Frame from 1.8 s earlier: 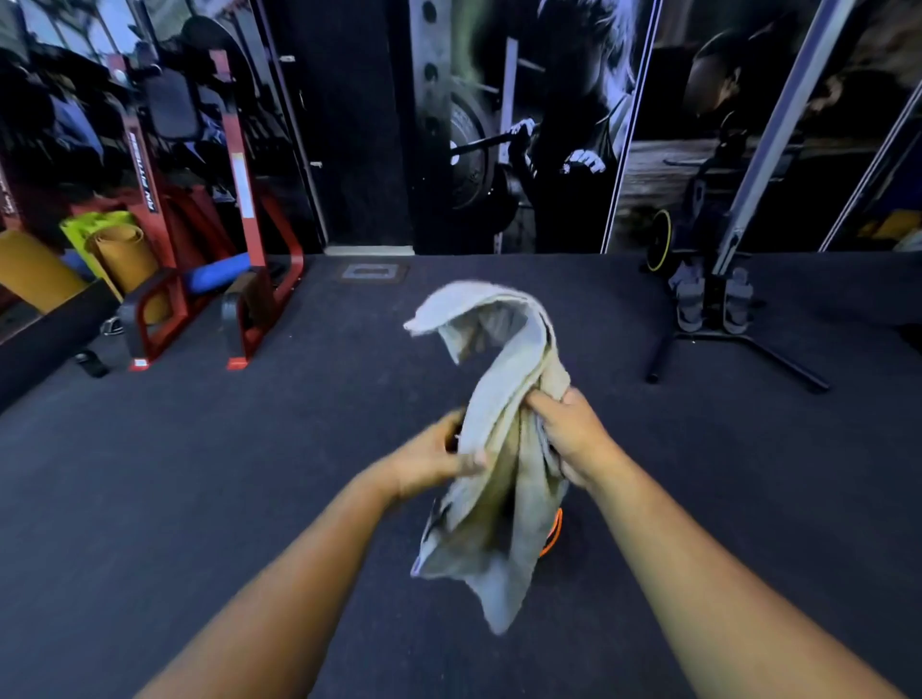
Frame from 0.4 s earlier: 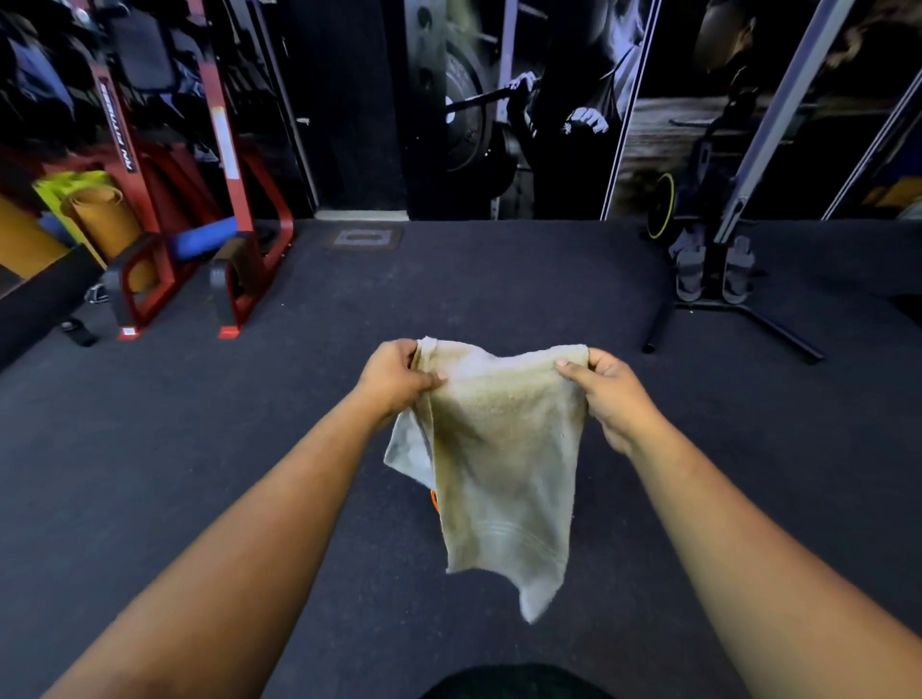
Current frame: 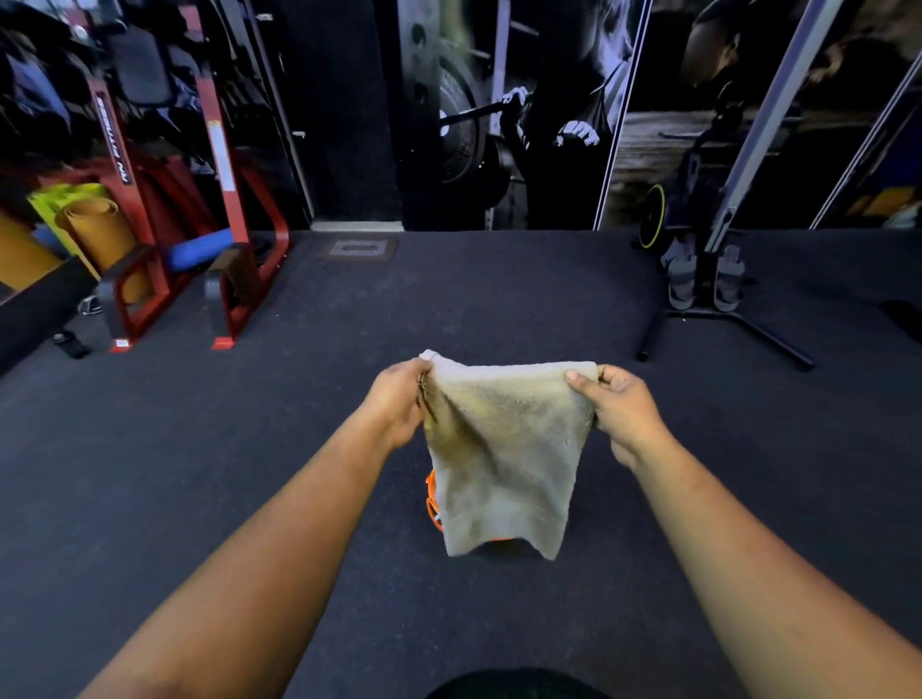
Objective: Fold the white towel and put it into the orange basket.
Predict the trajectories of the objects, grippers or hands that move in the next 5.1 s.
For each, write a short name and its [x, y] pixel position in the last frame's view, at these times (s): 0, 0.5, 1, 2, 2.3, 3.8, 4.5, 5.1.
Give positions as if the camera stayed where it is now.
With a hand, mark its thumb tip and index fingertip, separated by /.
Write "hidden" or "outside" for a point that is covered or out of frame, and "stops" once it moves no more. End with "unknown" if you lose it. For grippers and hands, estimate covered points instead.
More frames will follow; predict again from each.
white towel: [507, 450] [514, 445] [512, 459] [483, 488] [478, 498] [517, 460] [484, 488] [483, 488]
left hand: [443, 371]/[450, 376] [444, 369]/[431, 346] [453, 388]/[448, 381] [446, 441]/[443, 437] [435, 435]/[406, 432] [479, 448]/[475, 451] [459, 481]/[455, 485] [468, 464]/[446, 454]
right hand: [570, 374]/[570, 381] [586, 385]/[588, 378] [596, 386]/[607, 387] [546, 423]/[545, 417] [541, 442]/[553, 422] [542, 429]/[545, 428] [507, 471]/[515, 474] [488, 460]/[501, 447]

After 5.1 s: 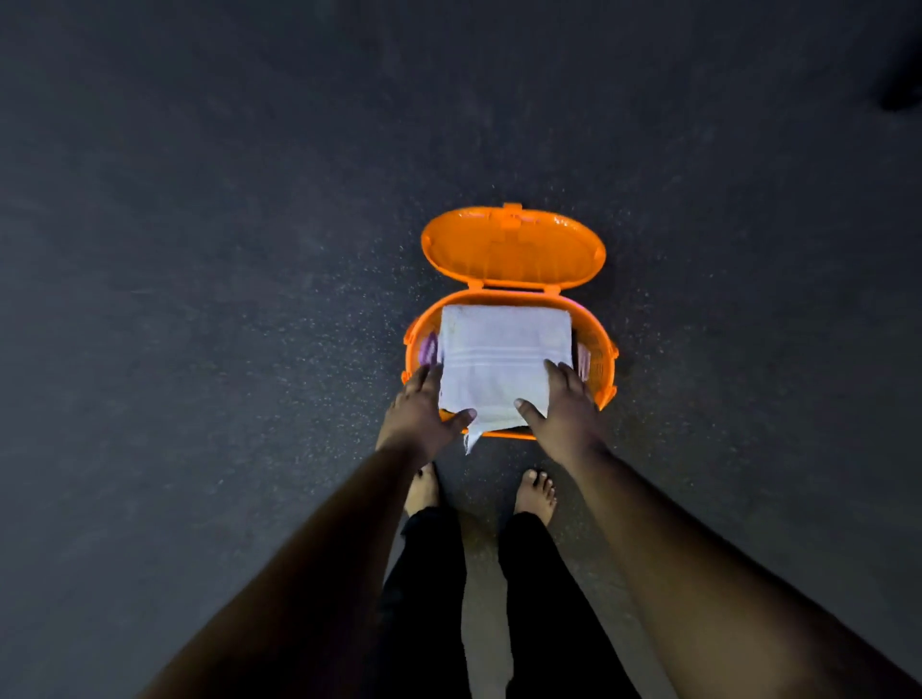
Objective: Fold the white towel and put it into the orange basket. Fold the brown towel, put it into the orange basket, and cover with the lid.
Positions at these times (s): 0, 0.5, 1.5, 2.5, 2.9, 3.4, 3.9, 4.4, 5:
left hand: [474, 411]/[434, 360] [200, 527]/[127, 415] outside outside outside outside outside unknown
right hand: [519, 399]/[551, 360] [295, 471]/[365, 358] outside outside outside outside outside outside unknown

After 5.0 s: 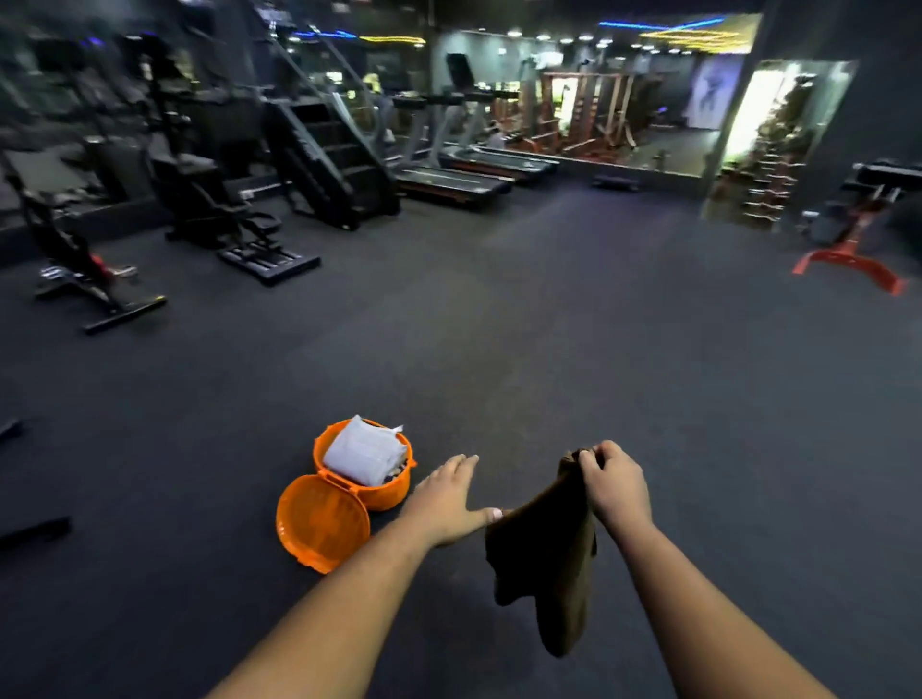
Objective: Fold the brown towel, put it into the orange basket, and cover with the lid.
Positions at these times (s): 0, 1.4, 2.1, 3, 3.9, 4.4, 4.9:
brown towel: [547, 555] [479, 322] [428, 316] [441, 301] [428, 298] [437, 292] [441, 293]
left hand: [500, 509]/[472, 451] [442, 311]/[409, 303] [416, 284]/[411, 282] [415, 255]/[418, 251] [428, 268]/[423, 263] [452, 259]/[421, 252] [418, 231]/[419, 234]
right hand: [587, 454]/[589, 470] [456, 274]/[460, 278] [419, 266]/[425, 262] [425, 253]/[420, 255] [430, 240]/[429, 243] [432, 232]/[431, 227] [442, 247]/[440, 246]

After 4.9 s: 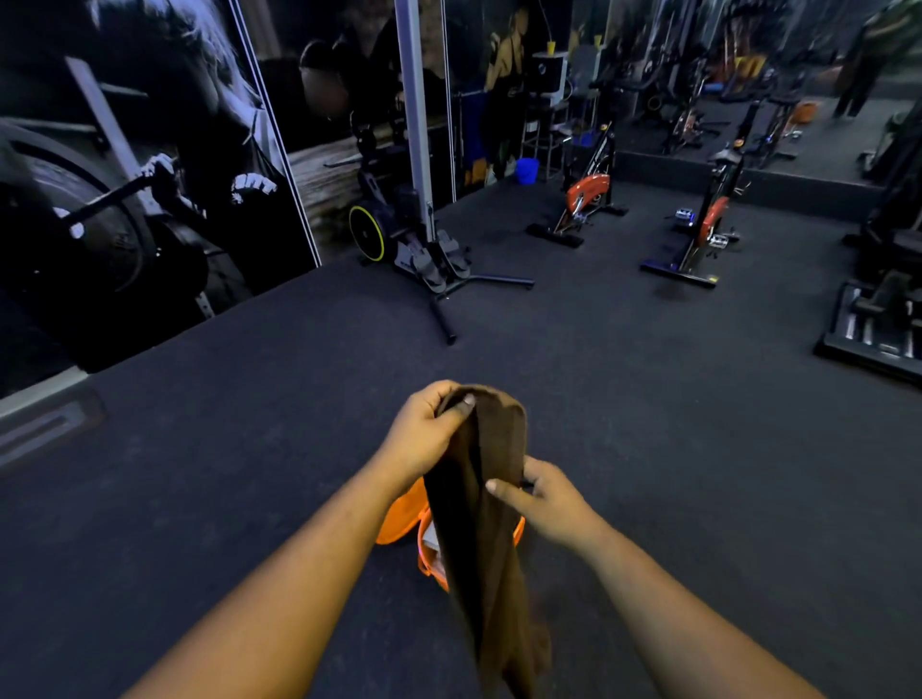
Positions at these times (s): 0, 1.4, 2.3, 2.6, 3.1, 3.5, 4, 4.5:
brown towel: [483, 526] [474, 523] [505, 592] [497, 585] [525, 541] [509, 528] [541, 444] [554, 456]
left hand: [466, 404]/[469, 411] [462, 470]/[455, 468] [484, 483]/[498, 472] [495, 486]/[500, 475] [498, 453]/[509, 445] [439, 388]/[437, 386] [454, 344]/[466, 342] [556, 400]/[555, 385]
right hand: [494, 477]/[486, 469] [543, 466]/[552, 479] [499, 487]/[493, 471] [510, 492]/[490, 473] [532, 480]/[536, 481] [596, 426]/[611, 427] [639, 368]/[654, 368] [689, 358]/[694, 349]

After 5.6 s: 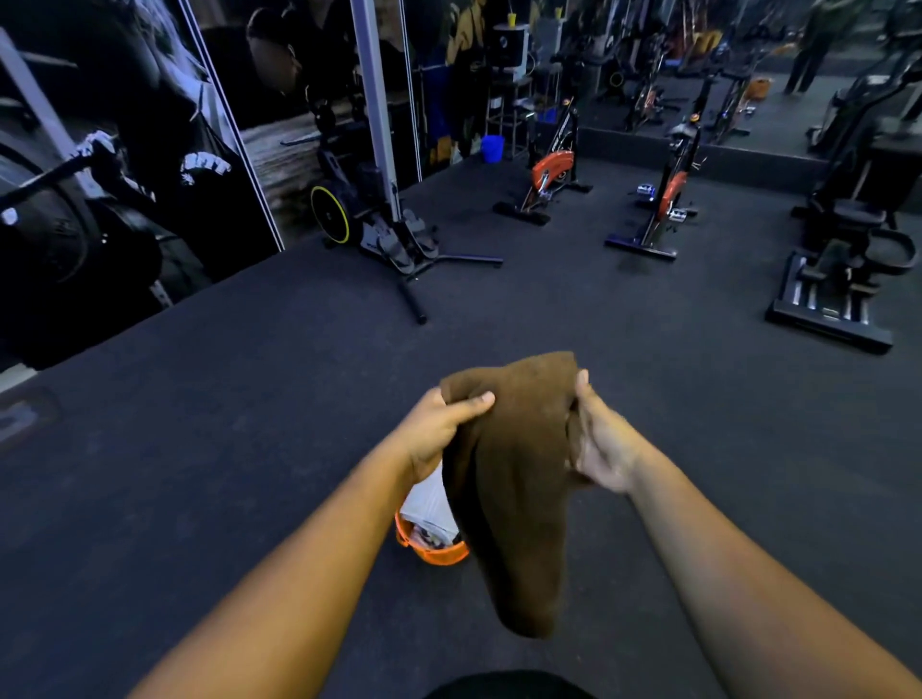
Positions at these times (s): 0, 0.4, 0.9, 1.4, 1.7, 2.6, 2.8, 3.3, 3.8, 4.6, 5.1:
brown towel: [514, 476] [503, 501] [506, 462] [489, 462] [498, 444] [512, 464] [520, 470] [517, 436] [494, 440] [499, 463] [508, 472]
left hand: [493, 401]/[498, 390] [468, 404]/[477, 400] [471, 365]/[483, 356] [447, 350]/[443, 347] [432, 357]/[430, 364] [468, 377]/[453, 338] [456, 385]/[457, 359] [457, 357]/[451, 360] [455, 287]/[479, 309] [445, 409]/[446, 402] [455, 437]/[432, 381]
right hand: [564, 383]/[530, 404] [561, 418]/[542, 426] [556, 417]/[526, 434] [559, 384]/[554, 380] [561, 384]/[564, 352] [577, 391]/[585, 362] [585, 408]/[590, 379] [596, 397]/[605, 396] [559, 433]/[555, 416] [556, 416]/[562, 432] [574, 422]/[576, 421]

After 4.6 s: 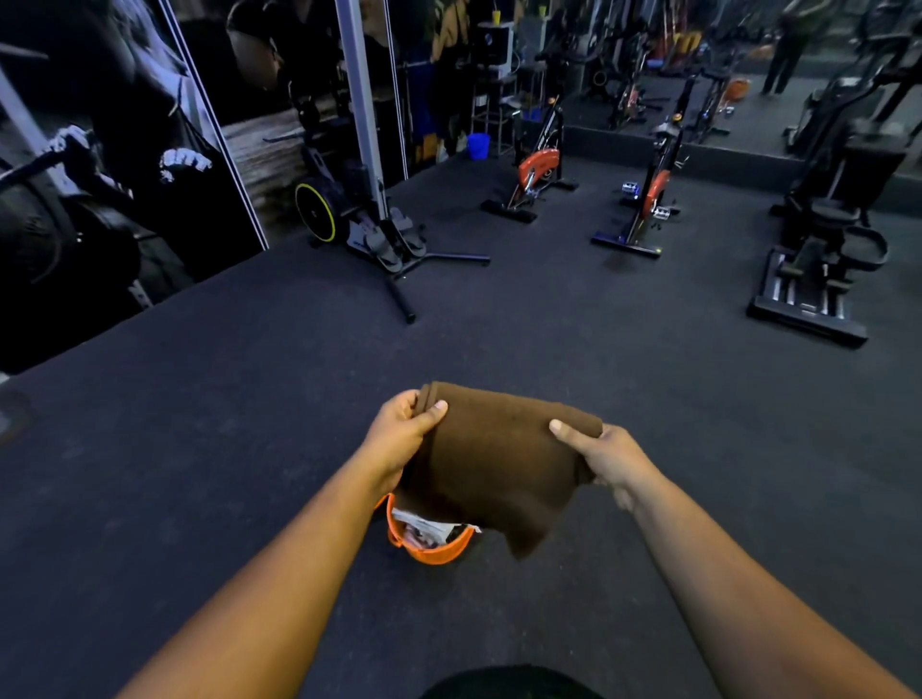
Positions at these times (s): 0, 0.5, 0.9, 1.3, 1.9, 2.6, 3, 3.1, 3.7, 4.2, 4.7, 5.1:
brown towel: [497, 461] [506, 470] [510, 450] [523, 418] [520, 417] [487, 472] [451, 479] [446, 482] [430, 485] stops
left hand: [442, 408]/[443, 401] [452, 436]/[428, 380] [464, 410]/[456, 363] [463, 392]/[452, 376] [455, 328]/[465, 340] [440, 467]/[429, 464] [428, 477]/[419, 485] [424, 480]/[415, 490] [421, 505]/[407, 514] [450, 499]/[419, 486] [458, 516]/[422, 493] [456, 512]/[420, 492]
right hand: [553, 413]/[559, 429] [570, 419]/[572, 418] [564, 418]/[579, 385] [588, 407]/[590, 382] [574, 398]/[570, 384] [522, 436]/[521, 426] [468, 449]/[476, 441] [466, 458]/[467, 450] [444, 459]/[435, 449] [444, 498]/[428, 473] [455, 510]/[433, 481] [446, 505]/[429, 480]

